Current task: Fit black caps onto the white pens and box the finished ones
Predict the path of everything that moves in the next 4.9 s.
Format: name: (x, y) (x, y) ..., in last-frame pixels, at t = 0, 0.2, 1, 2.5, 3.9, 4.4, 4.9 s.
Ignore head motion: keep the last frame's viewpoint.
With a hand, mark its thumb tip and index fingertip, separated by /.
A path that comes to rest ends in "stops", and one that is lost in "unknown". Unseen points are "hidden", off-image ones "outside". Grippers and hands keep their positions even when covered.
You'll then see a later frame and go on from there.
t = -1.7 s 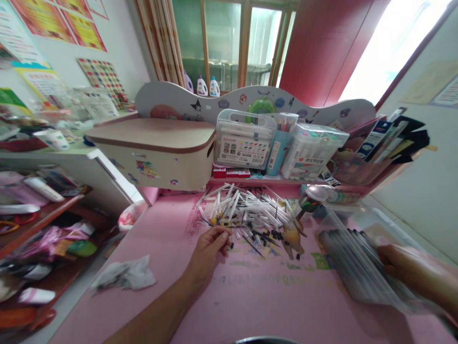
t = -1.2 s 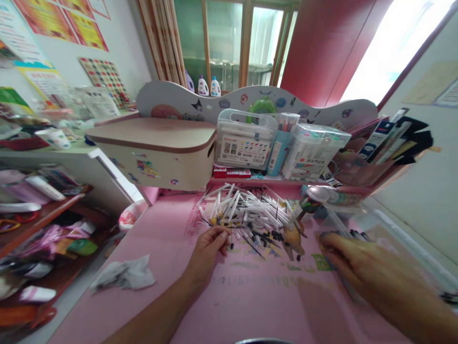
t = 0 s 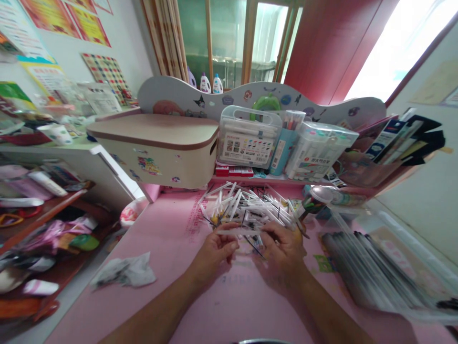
translucent white pen barrel: (240, 232) (231, 235) (221, 231) (218, 230) (223, 230) (227, 230) (228, 233)
thin black pen refill: hidden hidden hidden hidden (258, 235) (252, 235) (242, 235)
left hand: (239, 242)/(238, 230) (232, 233)/(236, 236) (230, 231)/(229, 234) (221, 224)/(222, 230) (222, 228)/(225, 228) (224, 228)/(227, 228) (230, 231)/(232, 231)
right hand: (264, 235)/(259, 237) (255, 246)/(251, 241) (263, 235)/(260, 236) (254, 244)/(254, 246) (264, 234)/(263, 236) (258, 236)/(251, 234) (250, 243)/(244, 233)

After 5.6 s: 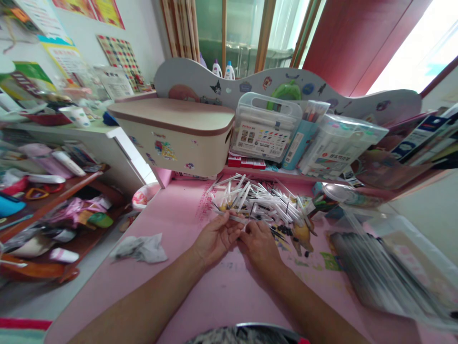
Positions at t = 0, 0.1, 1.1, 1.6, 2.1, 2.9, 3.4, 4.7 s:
small black end cap: hidden hidden (256, 228) (257, 226) (257, 227) (258, 228) (258, 228) (251, 237)
left hand: (229, 214)/(233, 214) (230, 215)/(234, 215) (239, 220)/(239, 219) (241, 223)/(243, 220) (240, 221)/(241, 220) (244, 225)/(245, 223) (245, 227)/(246, 224) (237, 219)/(239, 224)
right hand: (239, 240)/(238, 239) (239, 241)/(238, 241) (255, 230)/(256, 228) (259, 227)/(256, 230) (260, 229)/(256, 227) (261, 230)/(259, 229) (260, 228)/(261, 238) (281, 215)/(279, 216)

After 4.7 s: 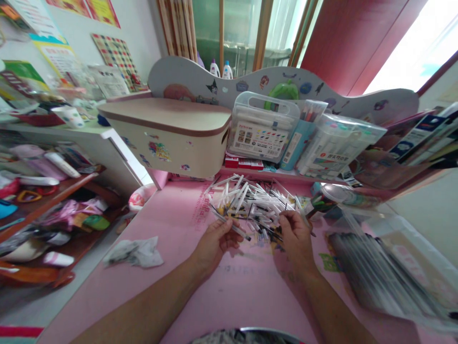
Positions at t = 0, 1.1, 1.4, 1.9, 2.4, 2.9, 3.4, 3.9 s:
translucent white pen barrel: (230, 225) (229, 227) (229, 225) (245, 233) (252, 241) stops
clear pen cap: hidden hidden (266, 226) (266, 225) (262, 233) stops
left hand: (234, 220)/(237, 226) (232, 218)/(233, 228) (237, 223)/(238, 226) (247, 235)/(250, 244) (253, 244)/(259, 253) stops
right hand: (279, 216)/(278, 217) (266, 236)/(265, 238) (262, 232)/(261, 226) (268, 223)/(267, 222) (267, 229)/(263, 229) (267, 230)/(263, 233) (263, 231)/(263, 235) (258, 233)/(260, 235)

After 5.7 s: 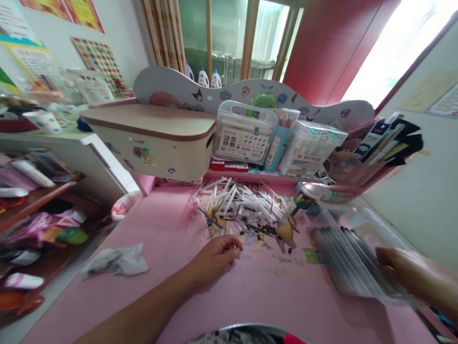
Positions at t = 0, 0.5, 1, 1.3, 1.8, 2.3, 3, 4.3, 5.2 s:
left hand: (243, 252)/(241, 253) (243, 252)/(240, 256) (242, 258)/(239, 261) (240, 261)/(238, 266) (240, 263)/(238, 267) (240, 271)/(246, 271) (232, 233)/(236, 232) (236, 237)/(235, 238) (221, 224)/(224, 224)

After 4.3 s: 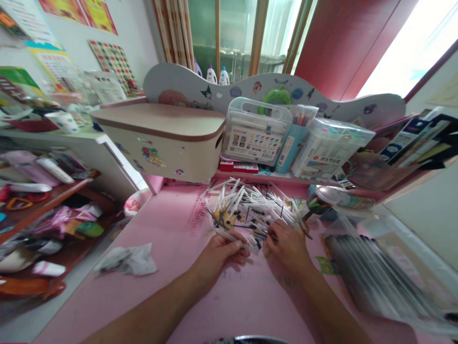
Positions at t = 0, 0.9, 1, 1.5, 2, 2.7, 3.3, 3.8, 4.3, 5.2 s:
thin black pen refill: hidden (264, 231) (262, 232) (252, 241) hidden hidden hidden hidden hidden hidden
left hand: (245, 243)/(244, 243) (229, 227)/(233, 228) (229, 227)/(232, 227) (226, 227)/(232, 227) (227, 227)/(232, 228) (229, 227)/(232, 227) (233, 229)/(235, 229) (237, 232)/(237, 231) stops
right hand: (270, 235)/(269, 238) (274, 230)/(273, 233) (272, 232)/(270, 233) (258, 244)/(251, 233) (246, 245)/(247, 248) (259, 240)/(258, 239) (255, 240)/(253, 235) (256, 240)/(254, 237) stops

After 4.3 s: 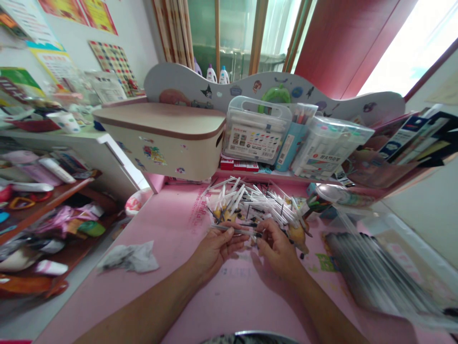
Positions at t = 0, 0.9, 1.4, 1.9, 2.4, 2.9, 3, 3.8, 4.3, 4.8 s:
translucent white pen barrel: (235, 230) (235, 231) (234, 231) (227, 239) (231, 230) (244, 236) (246, 238) (249, 245) stops
small black end cap: (257, 234) (255, 238) (254, 237) (230, 259) hidden hidden hidden hidden hidden hidden
clear pen cap: hidden hidden hidden hidden hidden (263, 227) (265, 227) (266, 231) (261, 237) (260, 237)
left hand: (238, 229)/(238, 228) (239, 231)/(239, 230) (239, 231)/(242, 231) (231, 224)/(231, 235) (232, 225)/(240, 235) (247, 241)/(251, 241) (249, 243)/(253, 244) (250, 250)/(256, 252) stops
right hand: (258, 239)/(256, 234) (258, 239)/(256, 237) (259, 234)/(259, 245) (275, 222)/(272, 221) (255, 240)/(256, 239) (265, 230)/(265, 229) (269, 227)/(268, 226) (271, 227)/(270, 226) (264, 232)/(262, 231) (261, 228)/(260, 234)

